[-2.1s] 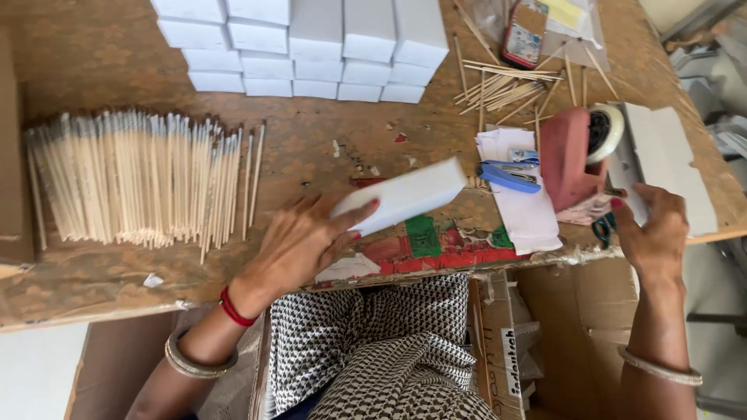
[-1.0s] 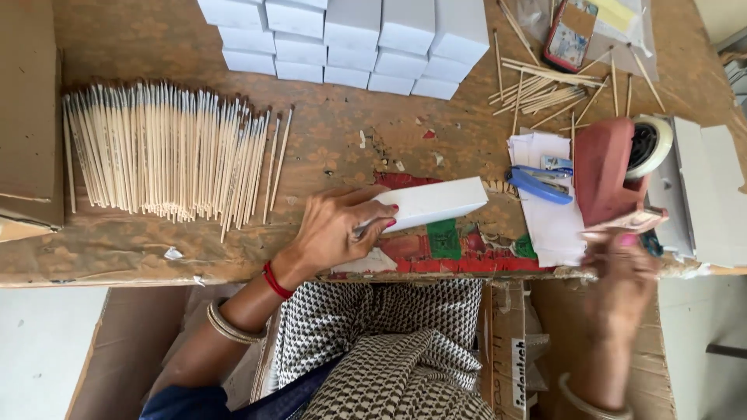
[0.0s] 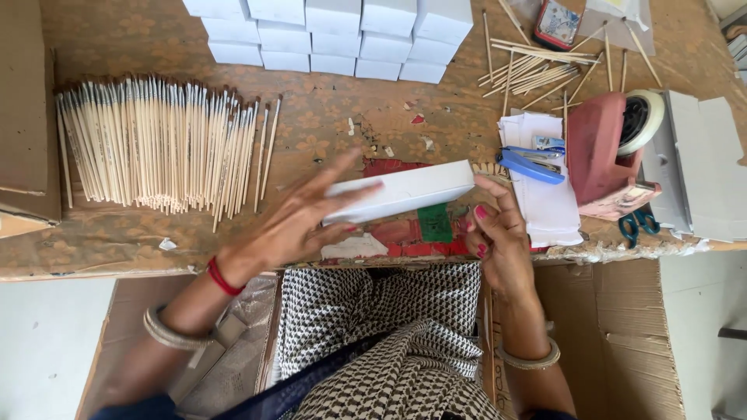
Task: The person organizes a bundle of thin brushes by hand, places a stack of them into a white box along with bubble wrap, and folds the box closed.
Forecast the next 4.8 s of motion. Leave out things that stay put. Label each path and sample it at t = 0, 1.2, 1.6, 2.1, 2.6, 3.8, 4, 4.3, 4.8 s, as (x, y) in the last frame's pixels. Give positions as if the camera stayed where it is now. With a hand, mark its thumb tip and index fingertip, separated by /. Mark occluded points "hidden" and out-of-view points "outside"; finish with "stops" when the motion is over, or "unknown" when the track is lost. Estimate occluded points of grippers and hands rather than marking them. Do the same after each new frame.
closed white box: (399, 192) (402, 151) (394, 161) (413, 222) (398, 155) outside outside hidden hidden
left hand: (335, 223)/(367, 190) (390, 161)/(387, 136) (390, 188)/(397, 162) (418, 254)/(403, 234) (387, 184)/(409, 174) outside outside (109, 290)/(111, 279) (208, 376)/(209, 372)
right hand: (472, 211)/(467, 189) (628, 196)/(629, 194) (632, 210)/(623, 210) (530, 221)/(430, 253) (465, 202)/(406, 210) outside outside (303, 235)/(281, 230) (315, 235)/(322, 214)

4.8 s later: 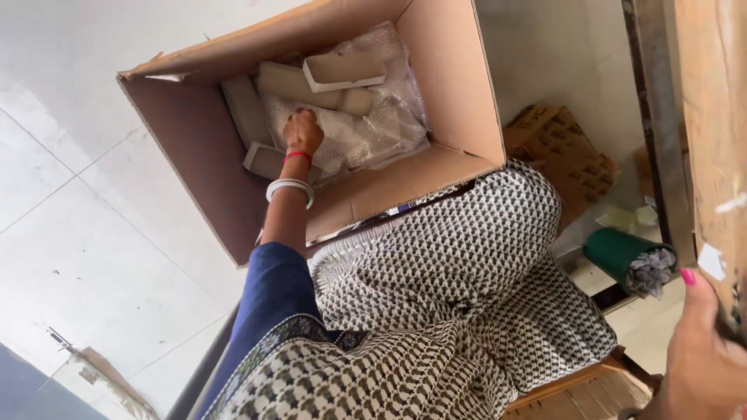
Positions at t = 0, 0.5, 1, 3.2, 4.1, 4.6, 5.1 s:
open white box tray: hidden hidden (354, 125) hidden outside outside outside
bubble wrap sheet: hidden hidden hidden (411, 86) outside outside outside
left hand: (312, 125)/(314, 122) (319, 125)/(313, 107) (327, 131)/(329, 126) (370, 115)/(395, 91) outside outside outside
right hand: (693, 283)/(724, 276) (670, 349)/(671, 338) (666, 317)/(689, 315) (593, 405)/(646, 380) outside outside outside

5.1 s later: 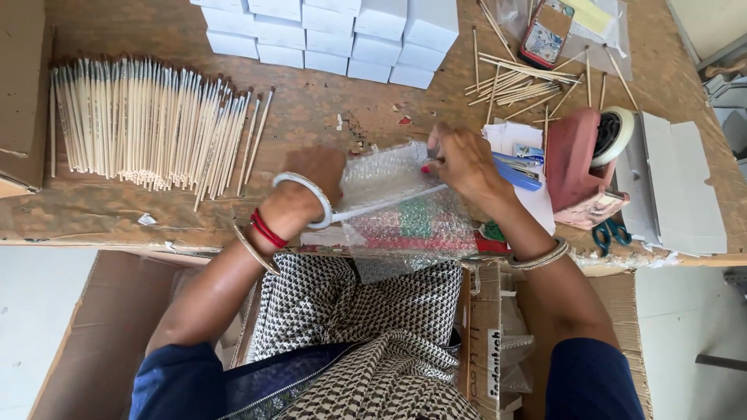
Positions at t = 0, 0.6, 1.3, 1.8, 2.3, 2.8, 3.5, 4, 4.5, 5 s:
open white box tray: (379, 181) (385, 183) (375, 162) (373, 168) (373, 168) (373, 168) (373, 168) (373, 168) (373, 168) (362, 169)
bubble wrap sheet: (399, 204) (405, 210) (377, 166) (368, 181) stops
white paper sheet: (525, 187) (525, 187) (525, 187) (525, 187) (510, 198) (554, 177) (358, 171) (399, 127) (376, 153) (362, 164)
left hand: (338, 186)/(330, 174) (368, 196)/(367, 194) (332, 186)/(356, 158) (432, 313)/(441, 305) (519, 317)/(501, 325) (539, 232)/(530, 196) (312, 181)/(352, 147) (349, 150)/(360, 115) (316, 160)/(326, 160) (334, 167)/(331, 168)
right hand: (435, 162)/(436, 146) (424, 185)/(414, 166) (420, 202)/(403, 167) (526, 333)/(522, 336) (527, 196)/(520, 194) (596, 158)/(580, 154) (407, 173)/(397, 170) (431, 149)/(415, 141) (424, 162)/(415, 157) (401, 167)/(396, 163)

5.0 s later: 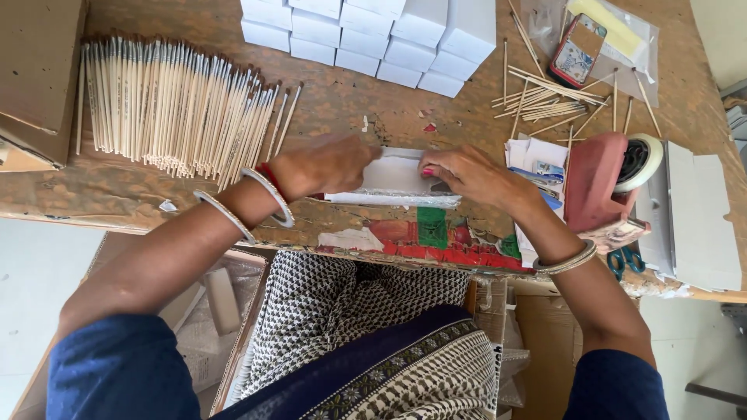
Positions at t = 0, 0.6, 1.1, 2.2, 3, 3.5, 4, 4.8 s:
bundle of thin brushes: (251, 132) (251, 132) (212, 94) (392, 333) (374, 389) (388, 355) (391, 349) (385, 351)
left hand: (361, 172)/(357, 174) (257, 76)/(217, 79) (224, 84)/(197, 75) (356, 367)/(353, 350) (335, 364)/(354, 358) (350, 340)/(355, 341) (361, 332)/(363, 342) (355, 323)/(367, 330)
right hand: (428, 179)/(422, 174) (460, 191)/(453, 178) (434, 271)/(429, 252) (372, 342)/(373, 320) outside/(343, 401) (361, 375)/(361, 361) (364, 374)/(364, 357) (368, 374)/(367, 359)

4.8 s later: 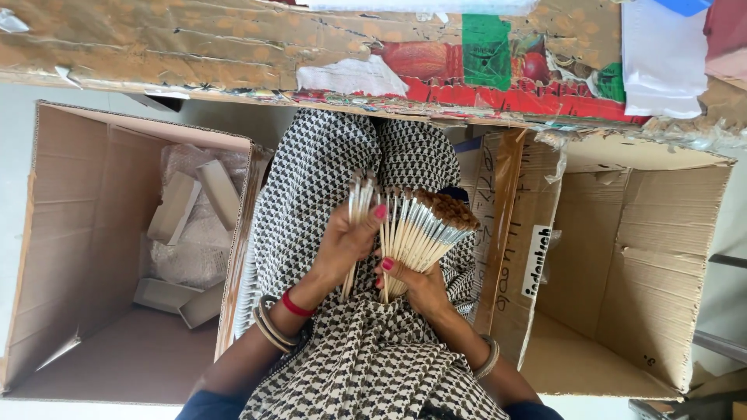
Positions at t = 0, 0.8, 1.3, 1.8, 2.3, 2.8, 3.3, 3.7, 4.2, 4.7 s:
bundle of thin brushes: (409, 237) (390, 232) (385, 232) (392, 233) (386, 216) (376, 216) (372, 221) (376, 224) (376, 219) (380, 216)
left hand: (371, 205)/(386, 213) (343, 197)/(359, 199) (364, 206)/(372, 211) (359, 206)/(366, 213) (355, 189)/(366, 201) (356, 189)/(368, 190) (356, 187)/(352, 184) (365, 190)/(351, 179) (371, 190)/(365, 175) (383, 195)/(379, 179)
right hand: (390, 262)/(388, 246) (378, 255)/(378, 244) (373, 255)/(368, 245) (379, 253)/(375, 245) (385, 237)/(378, 231) (378, 234)/(370, 223) (376, 241)/(370, 230) (383, 240)/(375, 230) stops

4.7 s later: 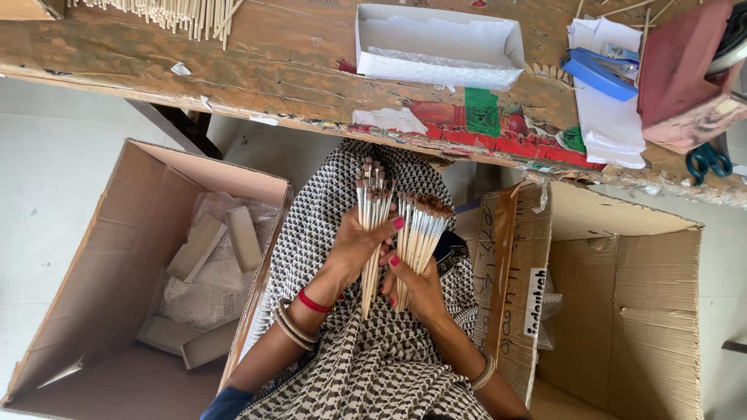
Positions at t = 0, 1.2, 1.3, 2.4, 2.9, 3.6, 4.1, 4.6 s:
bundle of thin brushes: (392, 239) (395, 242) (394, 242) (394, 248) (387, 271) (385, 234) (389, 236) (392, 239)
left hand: (397, 219)/(393, 208) (400, 224)/(396, 214) (394, 224)/(391, 213) (402, 220)/(396, 203) (382, 268)/(379, 254) (385, 217)/(382, 202) (394, 221)/(385, 202) (405, 228)/(402, 206)
right hand: (393, 259)/(383, 257) (400, 256)/(388, 257) (401, 256)/(391, 260) (404, 259)/(390, 268) (403, 287)/(394, 278) (409, 258)/(393, 264) stops

